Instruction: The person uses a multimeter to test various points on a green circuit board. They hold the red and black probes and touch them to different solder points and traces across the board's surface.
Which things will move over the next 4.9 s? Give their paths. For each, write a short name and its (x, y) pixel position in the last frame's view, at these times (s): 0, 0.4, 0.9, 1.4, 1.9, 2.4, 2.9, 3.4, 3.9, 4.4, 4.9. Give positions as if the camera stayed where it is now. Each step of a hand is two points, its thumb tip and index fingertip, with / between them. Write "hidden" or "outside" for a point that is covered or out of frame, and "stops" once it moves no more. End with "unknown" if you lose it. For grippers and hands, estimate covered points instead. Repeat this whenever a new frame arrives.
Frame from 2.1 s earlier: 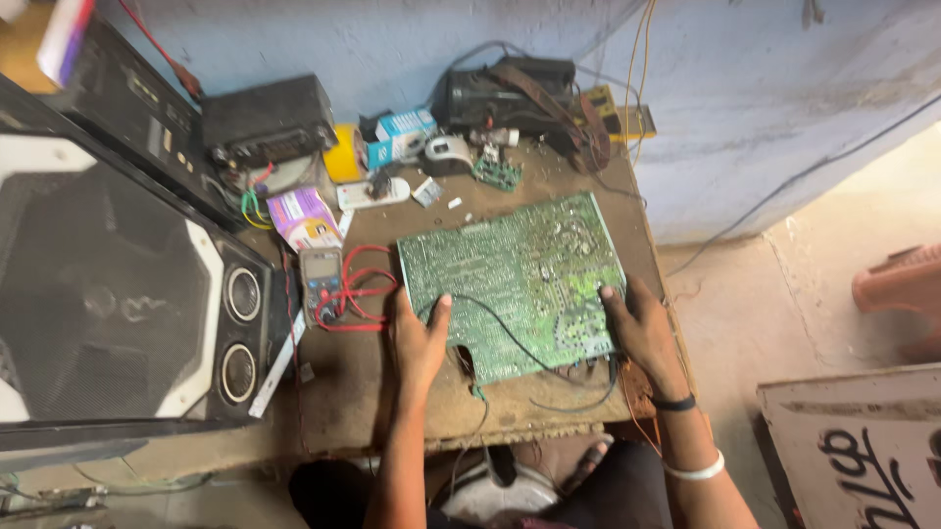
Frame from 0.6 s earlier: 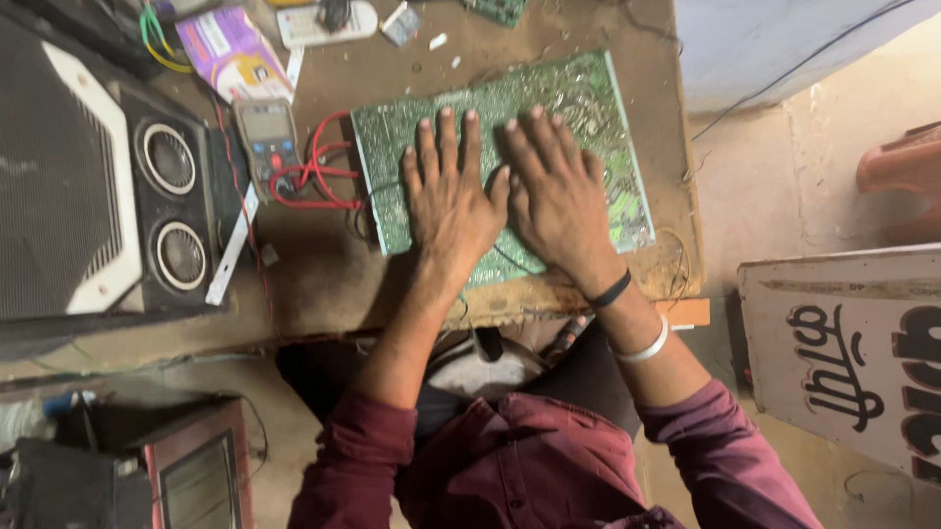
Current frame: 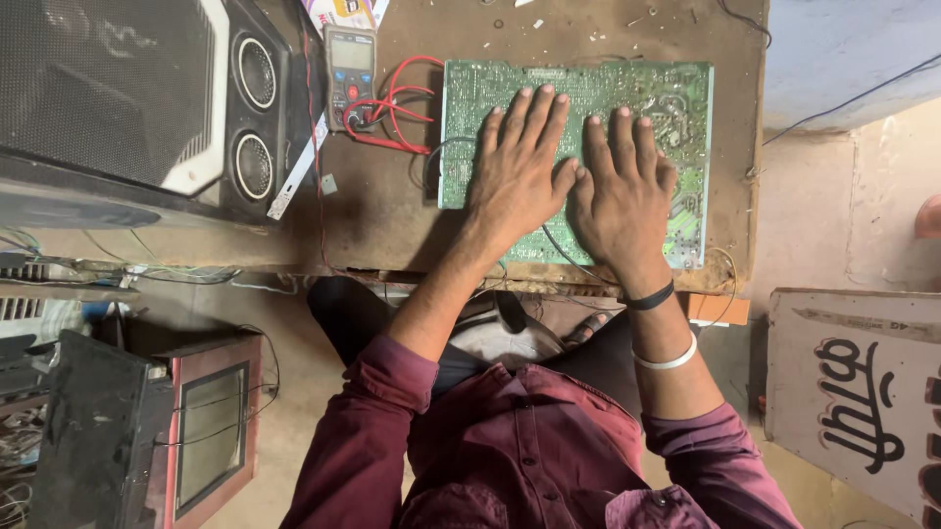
grey digital multimeter: (350, 79) (359, 57) (335, 80) (365, 121) (376, 94) (374, 90) (371, 98) (382, 75) (377, 85) stops
red test probe with lead: (407, 115) (407, 115) (407, 115) (407, 115) (407, 115) (407, 115) (407, 115) (407, 115) (407, 115) (407, 115) (402, 239)
left hand: (574, 159)/(559, 94) (391, 45)/(338, 12) (363, 70)/(344, 40) (402, 128)/(376, 106) (414, 114)/(373, 77) (416, 108)/(358, 72) (403, 123)/(340, 89) (373, 100)/(341, 74) (395, 108)/(337, 70) (441, 221)/(425, 179) (408, 245)/(387, 252)
right hand: (584, 172)/(599, 120) (581, 182)/(599, 126) (582, 176)/(600, 124) (583, 176)/(599, 124) (579, 178)/(598, 127) (540, 209)/(557, 173) (545, 208)/(557, 185) (547, 207)/(560, 181) (548, 207)/(560, 186) (532, 212)/(558, 194) (586, 300)/(606, 276)

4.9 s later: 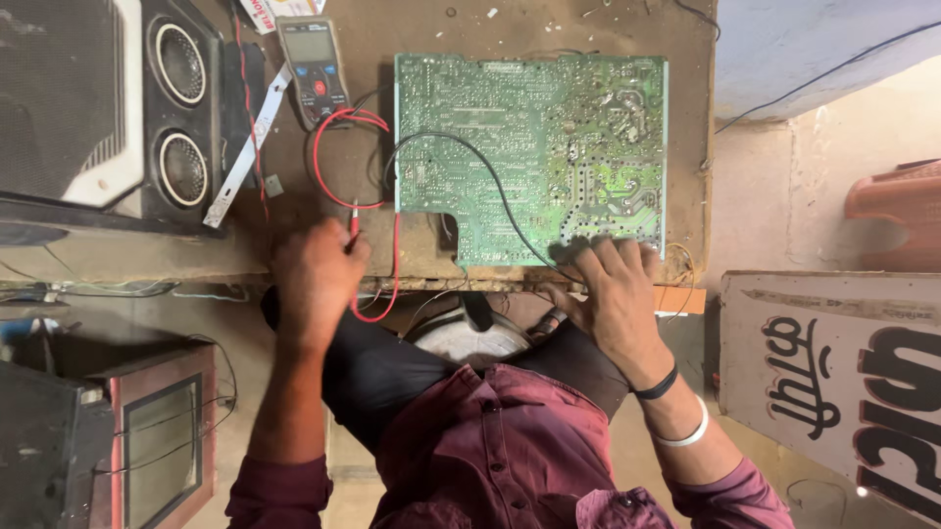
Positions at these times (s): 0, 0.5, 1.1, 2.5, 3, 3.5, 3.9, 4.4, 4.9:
red test probe with lead: (354, 235) (466, 222) (539, 196) (537, 117) (596, 186) (518, 283) (499, 268) (475, 248) (477, 281)
black test probe with lead: hidden (631, 290) (730, 280) (612, 183) (630, 194) (639, 204) (646, 206) (657, 202) (644, 187)
left hand: (365, 240)/(343, 249) (468, 219)/(467, 208) (540, 212)/(528, 197) (521, 141)/(535, 102) (559, 180)/(586, 135) (550, 263)/(569, 242) (507, 279)/(536, 272) (500, 278)/(505, 271) (476, 306)/(482, 296)
right hand: (550, 288)/(568, 263) (587, 308)/(580, 301) (735, 235)/(738, 227) (590, 161)/(593, 148) (606, 168)/(614, 148) (618, 170)/(618, 160) (620, 178)/(619, 161) (630, 175)/(634, 169) (624, 164)/(626, 163)

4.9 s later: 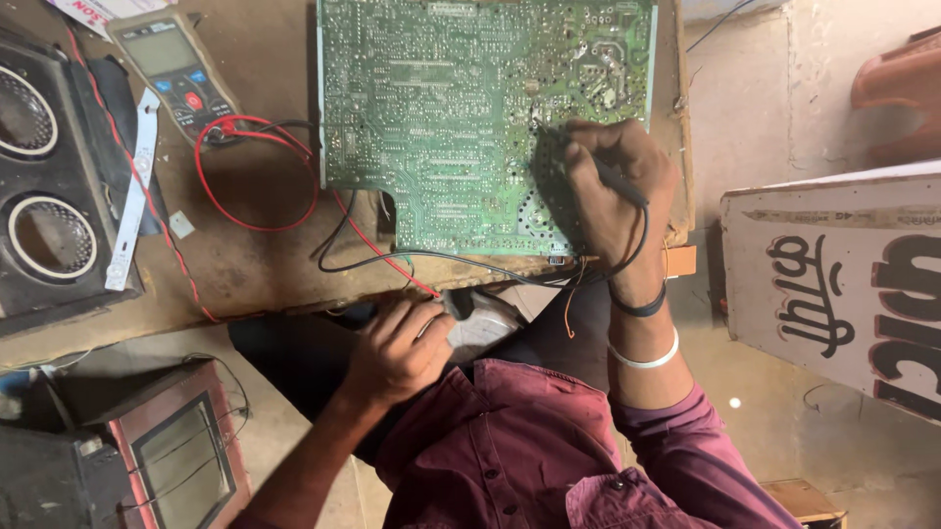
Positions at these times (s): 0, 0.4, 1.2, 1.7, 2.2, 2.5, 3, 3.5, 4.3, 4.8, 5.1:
red test probe with lead: (438, 304) (438, 303) (356, 296) (430, 125) (424, 129) (431, 117) stops
black test probe with lead: (606, 173) (600, 168) (581, 189) (579, 178) (543, 149) (530, 133) (521, 105) (511, 103) (503, 103) stops
left hand: (442, 330)/(447, 319) (463, 314)/(436, 294) (350, 295)/(346, 288) (432, 139)/(416, 130) (430, 142)/(415, 135) stops
right hand: (578, 149)/(582, 146) (569, 144)/(584, 149) (561, 171)/(570, 161) (558, 157)/(562, 145) (516, 139)/(528, 123) (514, 131)/(513, 97) (515, 107)/(510, 76) (499, 107)/(498, 70) stops

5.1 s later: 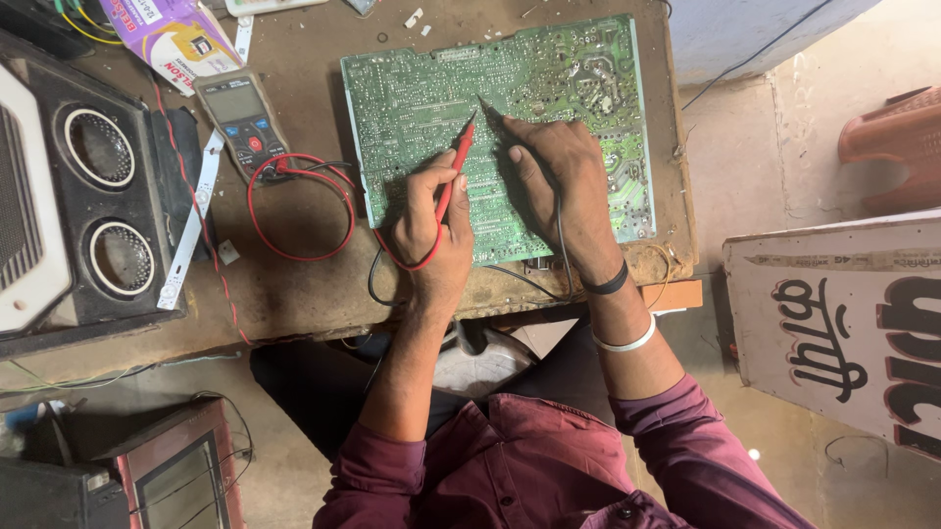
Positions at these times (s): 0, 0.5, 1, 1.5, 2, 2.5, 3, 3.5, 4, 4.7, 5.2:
red test probe with lead: (460, 156) (460, 156) (461, 156) (461, 156) (456, 160) (453, 165) (454, 165) (454, 166) (454, 164) (445, 129) (445, 101)
black test probe with lead: (520, 143) (519, 146) (517, 148) (515, 146) (511, 146) (509, 146) (507, 144) (506, 148) (504, 147) (499, 148) (508, 132)
left hand: (459, 179)/(450, 171) (460, 177)/(450, 170) (464, 178)/(454, 159) (464, 179)/(452, 159) (463, 181)/(451, 167) (461, 186)/(450, 178) (463, 185)/(451, 179) (459, 185)/(449, 180) (461, 184)/(449, 178) (458, 146)/(445, 134) (452, 117)/(444, 101)
right hand: (514, 151)/(511, 120) (511, 154)/(508, 121) (508, 157)/(506, 123) (505, 155)/(503, 121) (499, 158)/(499, 126) (501, 158)/(499, 123) (499, 157)/(497, 122) (498, 160)/(496, 126) (494, 157)/(492, 124) (479, 153)/(476, 113) (491, 142)/(493, 104)

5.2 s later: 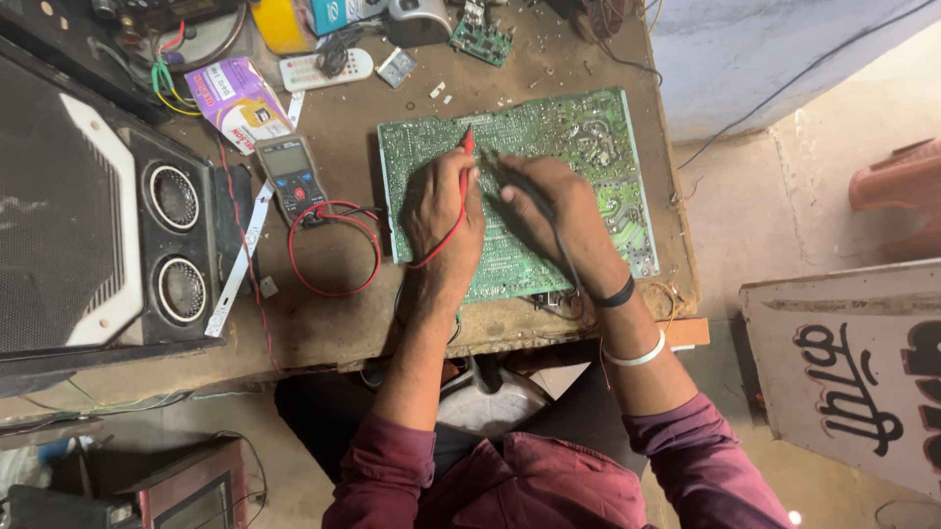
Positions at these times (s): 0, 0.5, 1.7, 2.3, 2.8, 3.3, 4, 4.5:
red test probe with lead: (466, 159) (466, 156) (477, 119) (474, 137) stops
black test probe with lead: (522, 185) (538, 167) (540, 140) (606, 139) (600, 125) (600, 133) stops
left hand: (472, 172)/(465, 159) (473, 174)/(466, 160) (487, 129)/(474, 121) (465, 119)/(455, 140) stops
right hand: (507, 193)/(509, 161) (525, 173)/(524, 140) (522, 139)/(524, 116) (569, 132)/(557, 131) (559, 120)/(551, 129) (563, 131)/(552, 136) stops

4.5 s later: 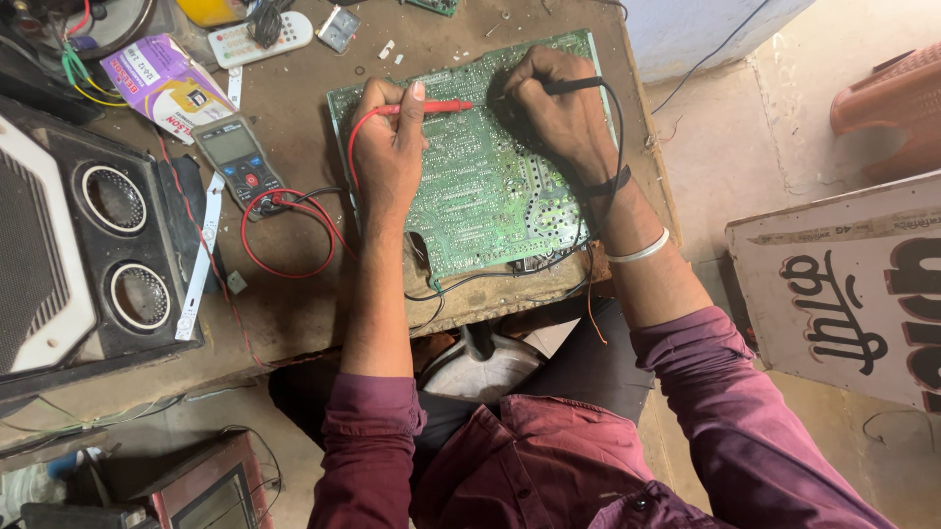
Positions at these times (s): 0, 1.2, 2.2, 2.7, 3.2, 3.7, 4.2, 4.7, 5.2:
black test probe with lead: (562, 87) (600, 96) (581, 111) (578, 107) (561, 123) (556, 119) (581, 103) (560, 113) (563, 119)
right hand: (525, 82)/(516, 91) (558, 101)/(544, 111) (538, 116)/(521, 114) (536, 119)/(519, 120) (529, 128)/(510, 130) (522, 123)/(507, 129) (538, 108)/(512, 115) (517, 114)/(497, 120) (520, 118)/(494, 125)

